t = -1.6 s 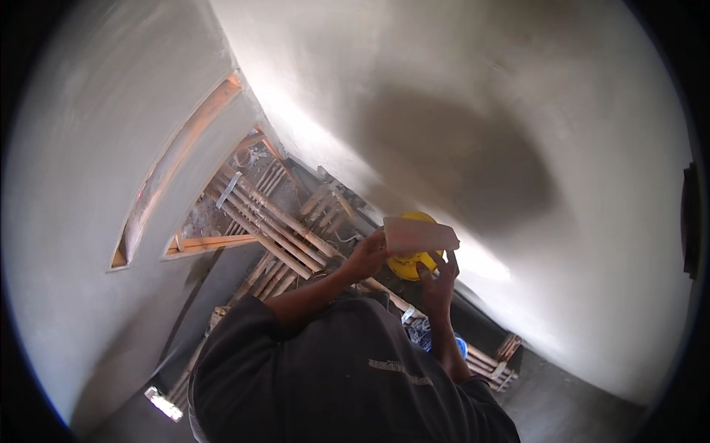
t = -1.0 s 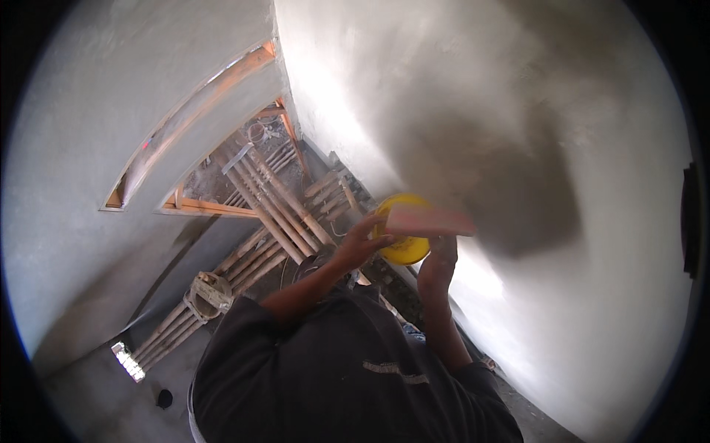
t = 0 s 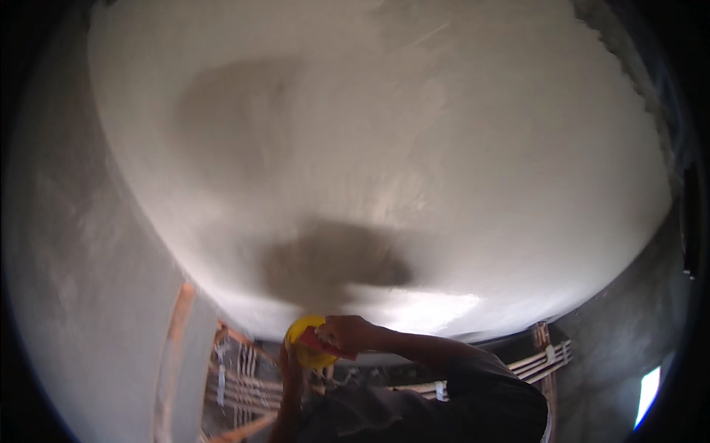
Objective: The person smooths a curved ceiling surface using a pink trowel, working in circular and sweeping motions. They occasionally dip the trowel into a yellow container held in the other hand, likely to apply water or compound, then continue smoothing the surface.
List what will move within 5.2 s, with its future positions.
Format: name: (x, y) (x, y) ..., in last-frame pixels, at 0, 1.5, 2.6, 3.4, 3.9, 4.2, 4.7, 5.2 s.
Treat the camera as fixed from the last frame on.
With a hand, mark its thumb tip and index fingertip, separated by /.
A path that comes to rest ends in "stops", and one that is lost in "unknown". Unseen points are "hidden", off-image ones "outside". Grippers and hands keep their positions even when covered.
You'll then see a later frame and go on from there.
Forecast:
pink trowel: (326, 342) (416, 57) (343, 315) (453, 27) (444, 45) (445, 45) (435, 40) (416, 57)
yellow plastic container: (309, 342) (294, 325) (321, 313) (315, 317) (305, 319) (301, 322) stops
left hand: (287, 344)/(295, 336) (275, 327)/(278, 315) (293, 302)/(305, 297) (285, 308)/(297, 304) (273, 309)/(286, 304) stops
right hand: (325, 339)/(322, 336) (416, 82)/(411, 45) (340, 323)/(335, 319) (440, 29)/(442, 13) (444, 60)/(445, 36) (455, 46)/(456, 32) (444, 33)/(445, 16) (417, 67)/(416, 40)

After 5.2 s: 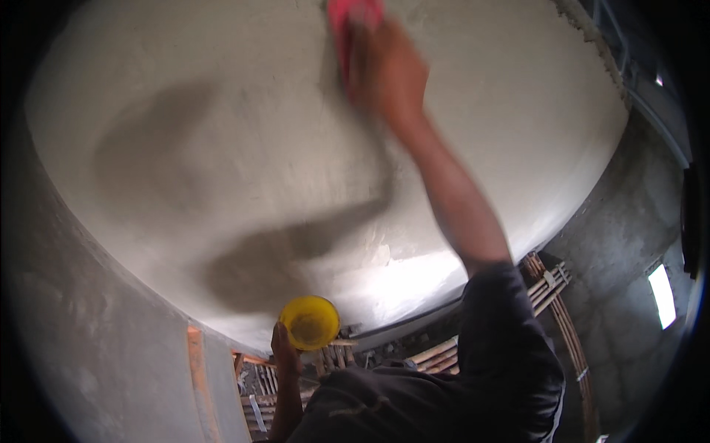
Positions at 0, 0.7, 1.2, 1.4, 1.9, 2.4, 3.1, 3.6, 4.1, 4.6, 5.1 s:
pink trowel: (356, 42) (394, 77) (335, 298) (329, 311) (337, 51) outside (346, 108) (414, 20) (344, 56) (420, 66) (382, 56)
yellow plastic container: (308, 322) (309, 316) (319, 310) (319, 312) (317, 309) (308, 320) (312, 316) (312, 316) (307, 319) stops
left hand: (279, 325)/(287, 316) (277, 317)/(285, 309) (287, 308)/(296, 299) (291, 307)/(298, 299) (284, 311)/(294, 302) (275, 321)/(286, 313) (278, 318)/(288, 309) (281, 313)/(289, 305) (275, 317)/(288, 311) stops
right hand: (359, 51)/(353, 26) (393, 85)/(389, 62) (336, 303)/(330, 299) (325, 317)/(323, 316) (349, 63)/(343, 50) (329, 11)/outside (352, 99)/(344, 84) (420, 31)/(413, 12) (351, 72)/(341, 46) (424, 77)/(416, 51) (384, 75)/(378, 44)

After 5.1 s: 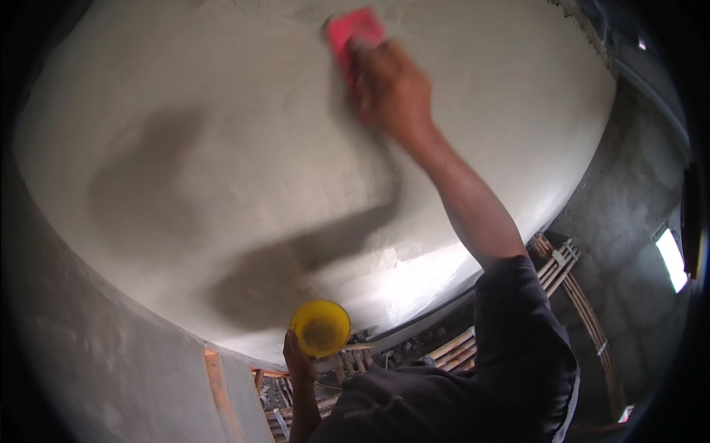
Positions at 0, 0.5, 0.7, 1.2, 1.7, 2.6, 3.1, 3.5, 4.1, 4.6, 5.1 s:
pink trowel: (363, 60) (346, 153) (360, 258) (346, 264) outside (330, 36) (341, 98) (360, 98) (349, 302) (301, 205) (247, 140)
yellow plastic container: (319, 328) (322, 322) (329, 317) (335, 323) (330, 322) (325, 329) (325, 325) (326, 322) (337, 321) (327, 324) (319, 326)
left hand: (287, 331)/(298, 323) (288, 325)/(299, 315) (295, 322)/(305, 314) (303, 327)/(311, 318) (297, 326)/(308, 317) (292, 334)/(303, 325) (293, 331)/(305, 322) (293, 327)/(303, 317) (304, 324)/(312, 313) (295, 330)/(302, 319) (286, 334)/(294, 323)
right hand: (367, 78)/(357, 47) (358, 173)/(338, 151) (362, 267)/(352, 256) (351, 270)/(338, 260) (302, 0)/outside (345, 46)/(328, 23) (353, 103)/(337, 82) (366, 109)/(357, 89) (357, 307)/(345, 303) (324, 216)/(301, 207) (267, 150)/(247, 147)

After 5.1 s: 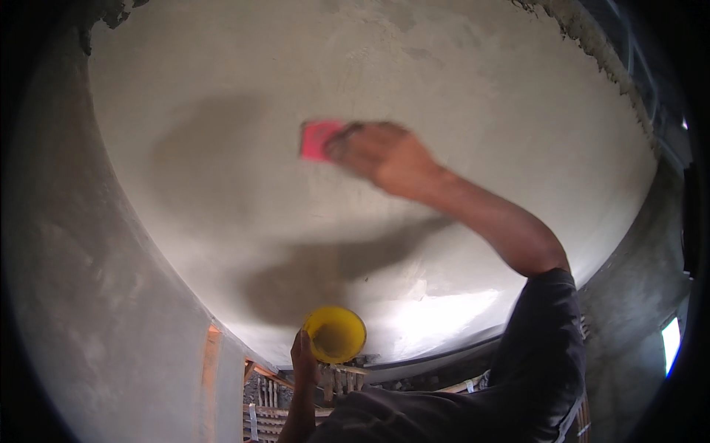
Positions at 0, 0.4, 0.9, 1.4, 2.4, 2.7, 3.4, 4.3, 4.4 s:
pink trowel: (338, 144) (321, 155) (322, 209) (331, 183) (345, 250) (338, 93) (321, 111) (341, 342) (342, 339)
yellow plastic container: (334, 334) (333, 336) (331, 339) (323, 345) (339, 338) (336, 335) (321, 335) (336, 340) (337, 340)
left hand: (300, 333)/(310, 326) (300, 336)/(310, 329) (298, 339)/(308, 332) (289, 345)/(299, 337) (308, 336)/(317, 328) (302, 334)/(310, 325) (288, 334)/(299, 326) (308, 334)/(316, 325) (306, 335)/(315, 326)
right hand: (353, 158)/(337, 150) (342, 167)/(327, 162) (340, 219)/(326, 214) (346, 201)/(334, 189) (358, 267)/(347, 253) (355, 110)/(347, 96) (348, 111)/(340, 101) (347, 341)/(345, 337) (350, 337)/(346, 334)

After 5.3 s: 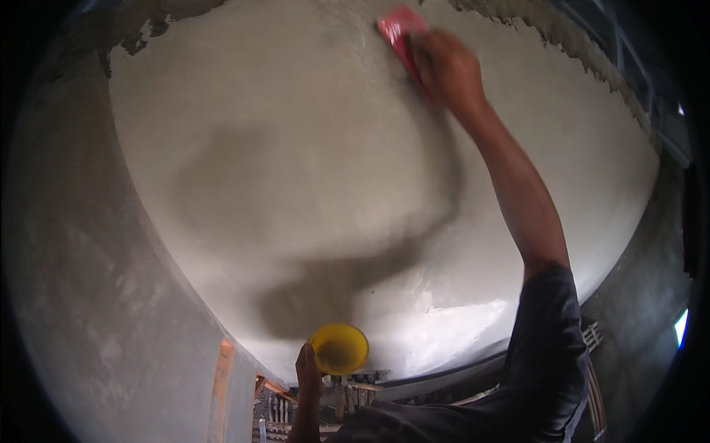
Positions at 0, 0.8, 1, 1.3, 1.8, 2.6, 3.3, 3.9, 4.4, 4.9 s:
pink trowel: (410, 49) (392, 57) (332, 151) (358, 332) (388, 147) (330, 33) (389, 114) (402, 119) (401, 200) (377, 341)
yellow plastic container: (337, 349) (333, 349) (333, 348) (343, 340) (346, 338) (345, 343) (332, 343) (337, 347) (344, 338) (367, 341)
left hand: (305, 344)/(315, 338) (301, 346)/(312, 339) (301, 345)/(312, 339) (309, 336)/(319, 330) (313, 334)/(324, 328) (311, 339)/(323, 333) (299, 340)/(309, 333) (305, 339)/(316, 335) (310, 331)/(320, 326) (339, 330)/(347, 324)
right hand: (405, 54)/(403, 46) (390, 66)/(384, 54) (353, 167)/(343, 157) (358, 337)/(356, 334) (400, 169)/(388, 154) (345, 54)/(343, 49) (401, 127)/(395, 113) (414, 151)/(410, 141) (412, 213)/(405, 201) (382, 344)/(382, 340)

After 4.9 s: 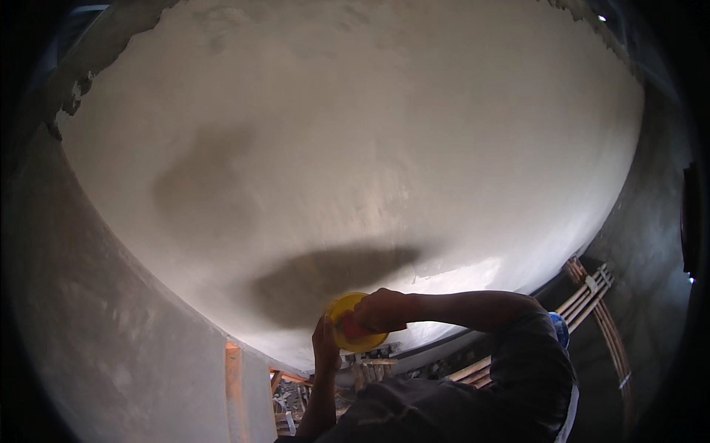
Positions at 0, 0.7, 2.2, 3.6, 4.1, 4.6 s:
pink trowel: (363, 323) (301, 43) (437, 98) (421, 331) (420, 334) (416, 330)
yellow plastic container: (355, 323) (345, 320) (338, 322) (350, 341) (265, 255) (342, 350)
left hand: (324, 317)/(333, 309) (312, 319)/(323, 313) (304, 323)/(314, 315) (320, 347)/(326, 339) (226, 250)/(236, 252) (312, 358)/(316, 349)
right hand: (369, 326)/(369, 321) (316, 70)/(309, 60) (434, 111)/(432, 99) (420, 324)/(419, 320) (421, 329)/(417, 323) (415, 321)/(414, 318)

